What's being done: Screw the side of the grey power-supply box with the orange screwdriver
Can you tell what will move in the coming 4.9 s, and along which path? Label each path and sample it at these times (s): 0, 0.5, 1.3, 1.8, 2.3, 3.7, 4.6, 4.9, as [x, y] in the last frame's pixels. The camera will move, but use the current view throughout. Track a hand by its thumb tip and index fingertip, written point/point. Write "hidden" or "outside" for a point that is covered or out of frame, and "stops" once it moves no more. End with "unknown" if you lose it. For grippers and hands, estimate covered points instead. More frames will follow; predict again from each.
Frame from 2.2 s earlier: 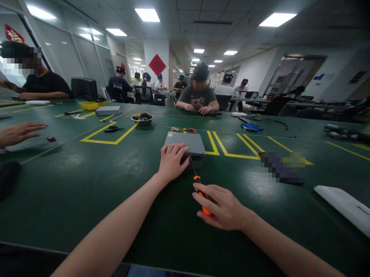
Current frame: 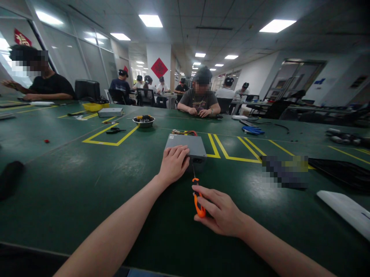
orange and black screwdriver: [197, 191] [199, 191] [199, 191] [200, 192] [199, 192] [201, 189] [215, 189] [215, 189]
right hand: [198, 218]/[195, 202] [200, 217]/[196, 201] [198, 218]/[197, 197] [198, 219]/[197, 199] [197, 219]/[195, 197] [200, 216]/[197, 197] [215, 205]/[210, 196] [215, 207]/[210, 196]

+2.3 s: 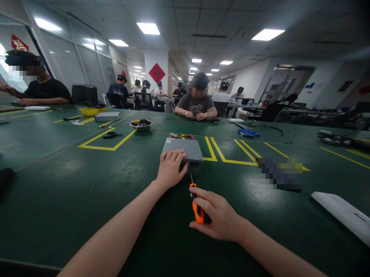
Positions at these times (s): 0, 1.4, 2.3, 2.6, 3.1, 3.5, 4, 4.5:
orange and black screwdriver: [195, 196] [197, 193] [211, 193] stops
right hand: [193, 224]/[192, 202] [196, 221]/[193, 201] [211, 210]/[206, 200] [211, 211]/[206, 201] [211, 212]/[205, 201] [212, 221]/[203, 198] [208, 225]/[202, 200] [211, 225]/[203, 196]

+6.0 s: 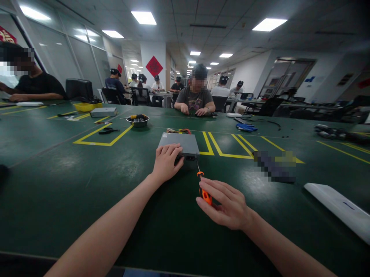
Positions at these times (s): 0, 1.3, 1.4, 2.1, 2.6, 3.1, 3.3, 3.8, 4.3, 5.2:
orange and black screwdriver: [202, 183] [202, 185] [202, 185] [206, 184] [207, 186] [198, 184] [197, 185] [191, 186] [189, 190] [185, 190]
right hand: [202, 201]/[196, 200] [205, 207]/[198, 197] [204, 206]/[198, 196] [202, 200]/[204, 192] [203, 192]/[203, 188] [196, 193]/[195, 188] [197, 192]/[193, 189] [188, 210]/[184, 190] [191, 215]/[185, 206] [189, 220]/[180, 209]

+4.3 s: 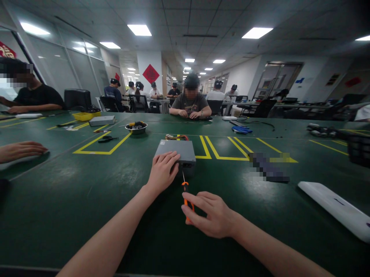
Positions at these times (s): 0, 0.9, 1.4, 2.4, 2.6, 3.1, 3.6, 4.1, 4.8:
orange and black screwdriver: [187, 195] [184, 195] [185, 194] [183, 194] [185, 195] [186, 194] [189, 192] [193, 197] [201, 191]
right hand: [190, 218]/[184, 210] [188, 224]/[179, 213] [190, 220]/[181, 210] [186, 221]/[178, 210] [188, 215]/[184, 210] [186, 219]/[185, 210] [189, 210]/[187, 202] [193, 213]/[189, 204] [199, 204]/[195, 197]

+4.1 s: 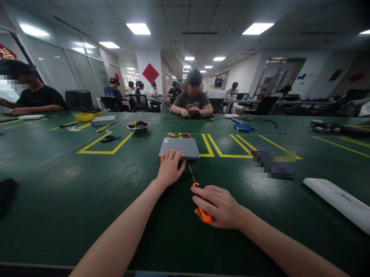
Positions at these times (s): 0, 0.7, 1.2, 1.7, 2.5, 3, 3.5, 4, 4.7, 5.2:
orange and black screwdriver: [199, 194] [206, 188] [202, 189] [201, 190] [202, 191] [204, 190] stops
right hand: [199, 211]/[194, 201] [205, 201]/[201, 195] [201, 215]/[197, 192] [200, 216]/[197, 202] [201, 219]/[201, 202] [203, 212]/[201, 198] [206, 205]/[202, 199] [204, 213]/[202, 197] [206, 210]/[207, 199] [204, 213]/[204, 199]

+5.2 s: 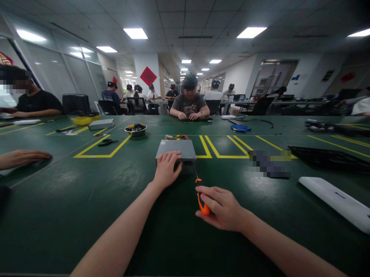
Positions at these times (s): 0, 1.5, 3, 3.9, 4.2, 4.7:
right hand: [200, 214]/[200, 201] [198, 218]/[197, 205] [199, 219]/[193, 202] [201, 203]/[201, 202] [203, 204]/[193, 200] [200, 213]/[196, 203]

